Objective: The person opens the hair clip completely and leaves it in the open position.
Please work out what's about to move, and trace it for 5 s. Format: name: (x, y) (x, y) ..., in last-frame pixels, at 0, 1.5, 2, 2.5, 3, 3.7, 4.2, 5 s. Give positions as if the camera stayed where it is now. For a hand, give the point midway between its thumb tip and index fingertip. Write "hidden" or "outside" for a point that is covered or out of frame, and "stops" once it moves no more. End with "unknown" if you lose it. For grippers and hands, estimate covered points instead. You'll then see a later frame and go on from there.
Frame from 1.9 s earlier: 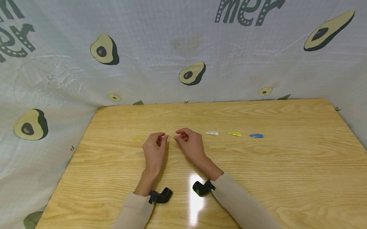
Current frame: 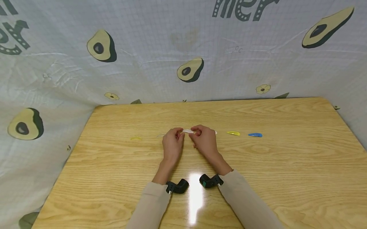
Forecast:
white snap hair clip: (188, 132) (185, 132) (186, 135) (193, 145) (201, 155) (213, 165) stops
left hand: (181, 132) (179, 130) (181, 133) (187, 144) (195, 155) (205, 165) stops
right hand: (188, 132) (186, 134) (187, 136) (194, 146) (203, 156) (212, 166) stops

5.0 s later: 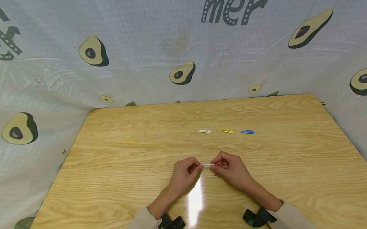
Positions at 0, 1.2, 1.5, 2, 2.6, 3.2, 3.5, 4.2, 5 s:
white snap hair clip: (208, 165) (207, 165) (207, 165) (207, 165) (207, 166) (207, 166) (207, 166) (206, 164) (196, 149)
left hand: (200, 168) (199, 168) (199, 169) (199, 169) (199, 169) (198, 170) (198, 170) (200, 167) (189, 151)
right hand: (208, 165) (209, 166) (209, 167) (209, 167) (208, 167) (208, 167) (208, 167) (208, 166) (198, 150)

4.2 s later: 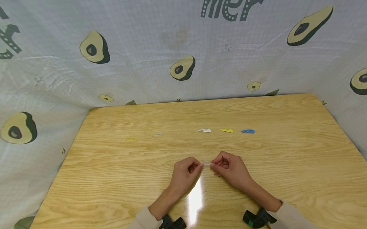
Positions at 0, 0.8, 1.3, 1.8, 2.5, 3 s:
white snap hair clip: (207, 163) (196, 148) (186, 137) (181, 133) stops
left hand: (200, 167) (189, 150) (179, 138) (174, 134) stops
right hand: (209, 165) (198, 149) (188, 138) (183, 134) stops

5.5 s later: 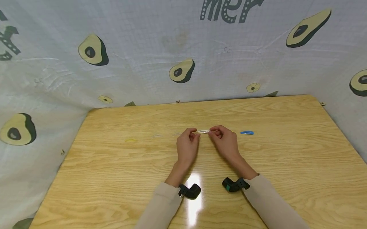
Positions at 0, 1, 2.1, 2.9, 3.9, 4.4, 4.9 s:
white snap hair clip: (204, 132) (204, 131) (203, 133) (203, 135) (201, 154) (201, 168) (201, 170)
left hand: (196, 132) (195, 132) (196, 131) (196, 133) (193, 155) (193, 167) (193, 171)
right hand: (207, 131) (206, 131) (205, 133) (205, 136) (203, 154) (203, 167) (203, 170)

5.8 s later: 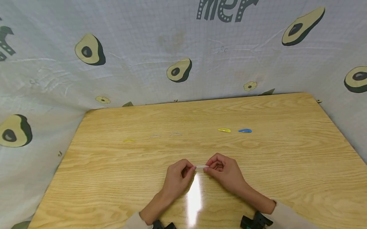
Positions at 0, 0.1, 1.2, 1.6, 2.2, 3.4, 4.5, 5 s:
white snap hair clip: (201, 167) (201, 167) (201, 168) (200, 169) (201, 168) (200, 158) (197, 135) (196, 131)
left hand: (192, 169) (192, 169) (192, 171) (192, 171) (193, 173) (193, 160) (190, 137) (189, 133)
right hand: (203, 167) (203, 167) (202, 169) (202, 168) (203, 169) (202, 161) (199, 136) (198, 131)

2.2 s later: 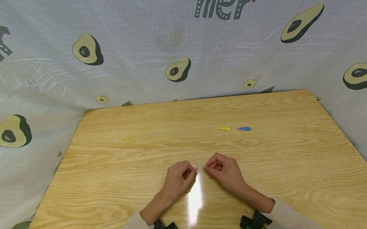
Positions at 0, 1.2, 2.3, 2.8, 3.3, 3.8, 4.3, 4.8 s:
white snap hair clip: (200, 167) (200, 157) (196, 133) (195, 130) stops
left hand: (192, 172) (193, 159) (189, 136) (188, 132) (187, 132) (187, 132) (187, 132) (198, 133)
right hand: (203, 167) (202, 159) (198, 134) (197, 130) (196, 130) (197, 130) (197, 130) (203, 129)

